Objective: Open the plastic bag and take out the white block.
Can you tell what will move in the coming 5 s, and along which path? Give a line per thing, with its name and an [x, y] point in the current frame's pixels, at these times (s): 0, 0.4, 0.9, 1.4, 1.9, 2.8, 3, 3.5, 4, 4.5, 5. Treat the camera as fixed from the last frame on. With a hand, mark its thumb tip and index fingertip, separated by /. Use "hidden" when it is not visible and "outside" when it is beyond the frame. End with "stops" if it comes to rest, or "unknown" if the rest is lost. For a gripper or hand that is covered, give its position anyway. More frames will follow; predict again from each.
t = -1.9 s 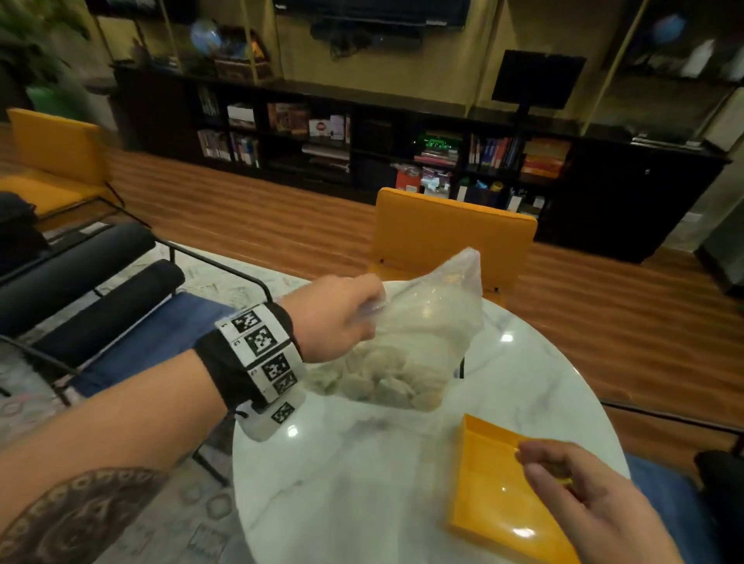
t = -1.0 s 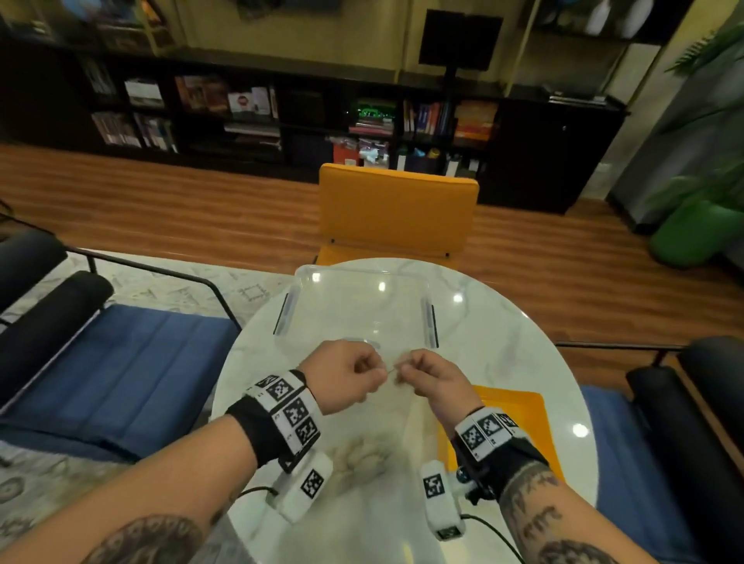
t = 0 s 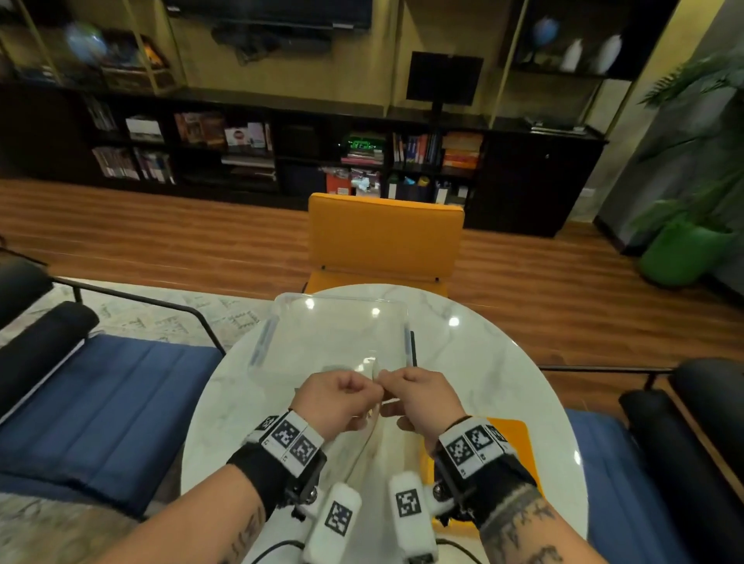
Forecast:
clear plastic zip bag: [370, 448] [373, 460] [384, 460] [382, 449] [380, 452] [375, 469] [363, 472] [347, 472] [325, 467] [336, 469] [336, 468]
left hand: [381, 396]/[377, 397] [367, 384]/[371, 393] [376, 383]/[375, 393] [363, 378]/[363, 385] [361, 400]/[364, 417] [351, 429]/[348, 443] [305, 413]/[306, 424] [336, 475]/[326, 453] [304, 428]/[295, 422] [294, 430]/[304, 430] [317, 438]/[310, 423]
right hand: [380, 372]/[379, 391] [385, 376]/[389, 394] [385, 371]/[390, 395] [393, 390]/[398, 407] [396, 405]/[393, 405] [399, 438]/[405, 425] [420, 473]/[425, 461] [363, 419]/[366, 425] [350, 461]/[362, 487] [365, 428]/[358, 451] [372, 445]/[376, 462]

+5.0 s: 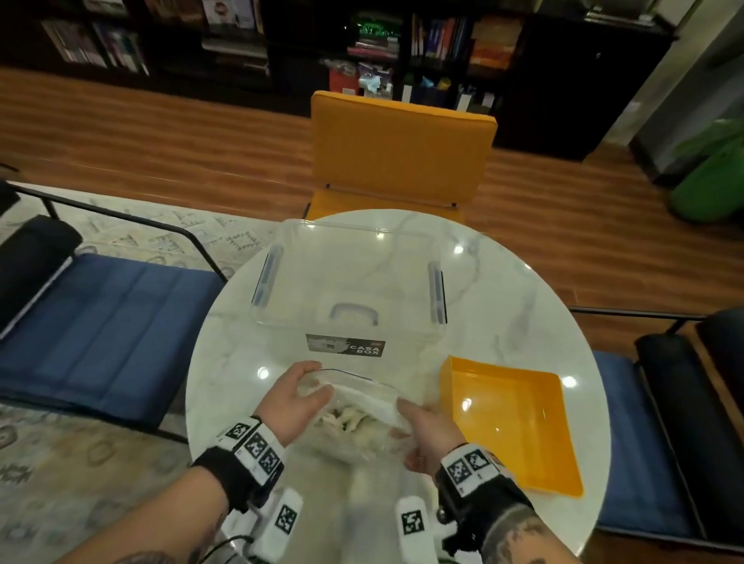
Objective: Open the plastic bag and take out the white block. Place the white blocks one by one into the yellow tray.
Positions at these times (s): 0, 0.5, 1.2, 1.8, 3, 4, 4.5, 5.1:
clear plastic zip bag: [355, 421] [360, 420] [376, 418] [376, 420] [358, 409] stops
white block: hidden hidden hidden hidden [435, 391] [507, 402] [468, 397] [448, 380]
handful of white blocks: hidden hidden hidden [380, 410] [437, 434] [464, 419] [428, 407] [432, 409]
left hand: [333, 389]/[325, 371] [350, 445]/[340, 419] [357, 417]/[358, 413] [376, 416]/[379, 389] [459, 411]/[446, 387] [509, 427]/[485, 394] [447, 404]/[439, 393] [450, 403]/[442, 391]
right hand: [395, 398]/[397, 413] [387, 434]/[379, 381] [463, 504]/[458, 508] [465, 515]/[459, 510] [490, 447]/[472, 429] [501, 383]/[512, 386] [470, 407]/[474, 406] [449, 387]/[454, 384]

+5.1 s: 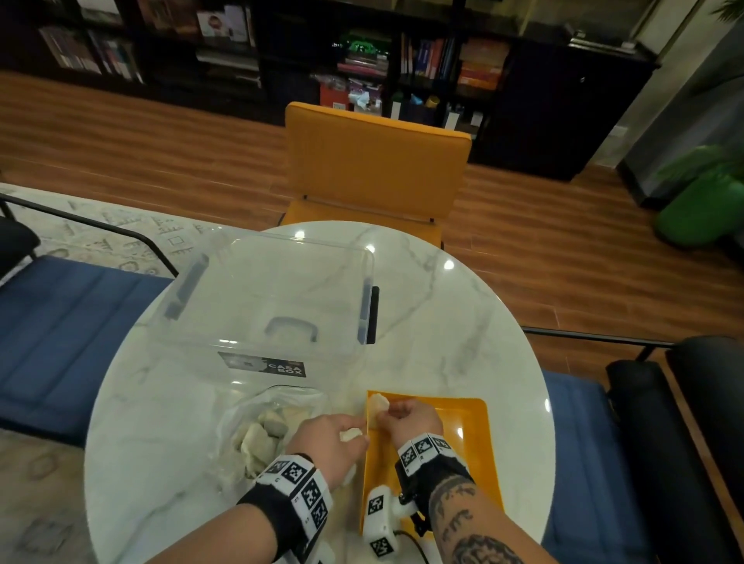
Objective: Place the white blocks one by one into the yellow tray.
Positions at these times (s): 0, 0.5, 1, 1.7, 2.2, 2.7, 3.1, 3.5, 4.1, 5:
white block: hidden hidden [366, 444] [404, 426] [398, 440] [378, 411] [379, 408] hidden hidden [378, 408]
white block: hidden hidden hidden hidden [349, 422] [355, 426] [352, 420] [366, 433] [417, 447] [381, 435]
handful of white blocks: [350, 437] [341, 420] [354, 428] [366, 413] hidden hidden hidden hidden [376, 434] [352, 432]
left hand: [368, 432]/[365, 417] [364, 407]/[357, 417] [371, 394]/[374, 397] [395, 413]/[388, 410] [372, 421]/[364, 419] [368, 432]/[364, 422] [372, 431]/[359, 412] [396, 444]/[375, 397] [416, 439]/[418, 429] [370, 431]/[363, 414]
right hand: [379, 413]/[386, 409] [386, 405]/[390, 417] [382, 439]/[395, 448] [398, 438]/[403, 427] [400, 443]/[406, 446] [378, 420]/[385, 421] [377, 417]/[390, 417] [376, 409]/[379, 421] [405, 422]/[406, 423] [380, 426]/[387, 427]

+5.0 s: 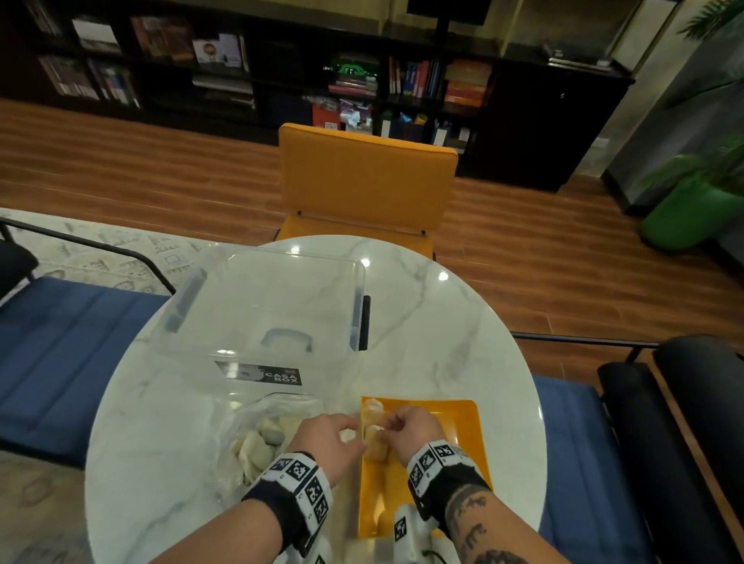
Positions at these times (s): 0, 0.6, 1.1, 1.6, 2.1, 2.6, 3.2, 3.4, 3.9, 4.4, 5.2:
white block: hidden hidden hidden [374, 430] [408, 417] [394, 445] [380, 466] [375, 447] stops
white block: hidden hidden hidden hidden hidden hidden [343, 448] [346, 452] [344, 449] [342, 448] [386, 434]
handful of white blocks: [348, 436] [347, 436] [340, 428] [352, 430] [368, 433] [365, 442] hidden hidden hidden hidden hidden
left hand: [365, 435]/[358, 419] [364, 436]/[361, 416] [360, 422]/[355, 420] [384, 398]/[395, 404] [395, 411]/[392, 407] [393, 451]/[390, 450] [366, 454]/[356, 434] [365, 459]/[359, 438] [365, 458]/[360, 436] [363, 455]/[358, 442] [406, 444]/[402, 427]
right hand: [375, 430]/[382, 432] [380, 426]/[393, 421] [383, 424]/[393, 424] [370, 442]/[389, 436] [398, 419]/[413, 435] [397, 431]/[399, 434] [384, 465]/[391, 463] [386, 440]/[382, 443] [382, 432]/[389, 424] [391, 435]/[392, 435] [401, 419]/[404, 430]

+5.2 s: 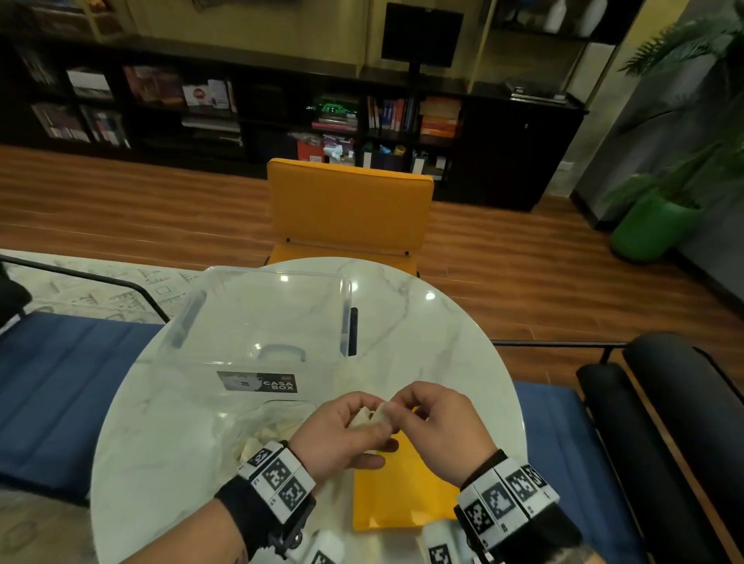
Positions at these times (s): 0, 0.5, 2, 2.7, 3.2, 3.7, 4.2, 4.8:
clear plastic zip bag: [262, 442] [262, 442] [262, 442] [262, 442] [262, 442] [262, 442] [262, 442] [288, 459]
white block: [374, 417] [387, 425] hidden [367, 450] stops
white block: hidden hidden [356, 434] [387, 448] [370, 465] stops
left hand: [393, 427]/[389, 415] [353, 423]/[352, 432] [363, 453]/[353, 387] [354, 452]/[355, 433] [358, 477]/[359, 436] [360, 477]/[358, 438] [354, 474]/[357, 452] [242, 475]/[273, 440]
right hand: [388, 405]/[391, 414] [390, 419]/[394, 424] [347, 435]/[358, 436] [390, 439]/[388, 441] [377, 453]/[373, 450] [376, 442]/[380, 433] [371, 516]/[374, 528] [372, 515]/[375, 527]

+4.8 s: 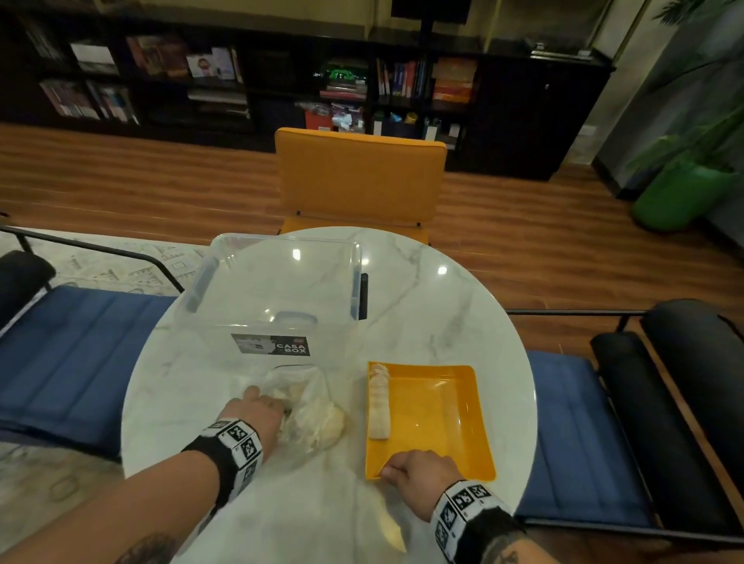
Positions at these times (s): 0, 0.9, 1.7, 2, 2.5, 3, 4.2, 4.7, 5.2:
clear plastic zip bag: [302, 416] [272, 397] stops
white block: hidden [331, 376] [386, 364] [384, 380] [395, 430] [381, 435] stops
white block: hidden hidden hidden [360, 368] [335, 390] [325, 394] [375, 365] [381, 394] [388, 453]
white block: hidden hidden [357, 367] hidden hidden hidden hidden [361, 376] [330, 394]
left hand: [260, 430]/[288, 400] [334, 382]/[344, 386] [396, 363]/[380, 374] [386, 378]/[377, 382] [354, 391]/[344, 399] [342, 384]/[335, 407] [374, 363]/[373, 373] [375, 386]/[378, 378] [340, 385]/[333, 392]
right hand: [383, 468]/[386, 479] [381, 447]/[384, 458] [392, 373]/[398, 380] [385, 378]/[390, 369] [398, 417]/[398, 418] [386, 419]/[382, 415] [382, 370]/[392, 377] [382, 375]/[381, 373] [392, 443]/[391, 443]

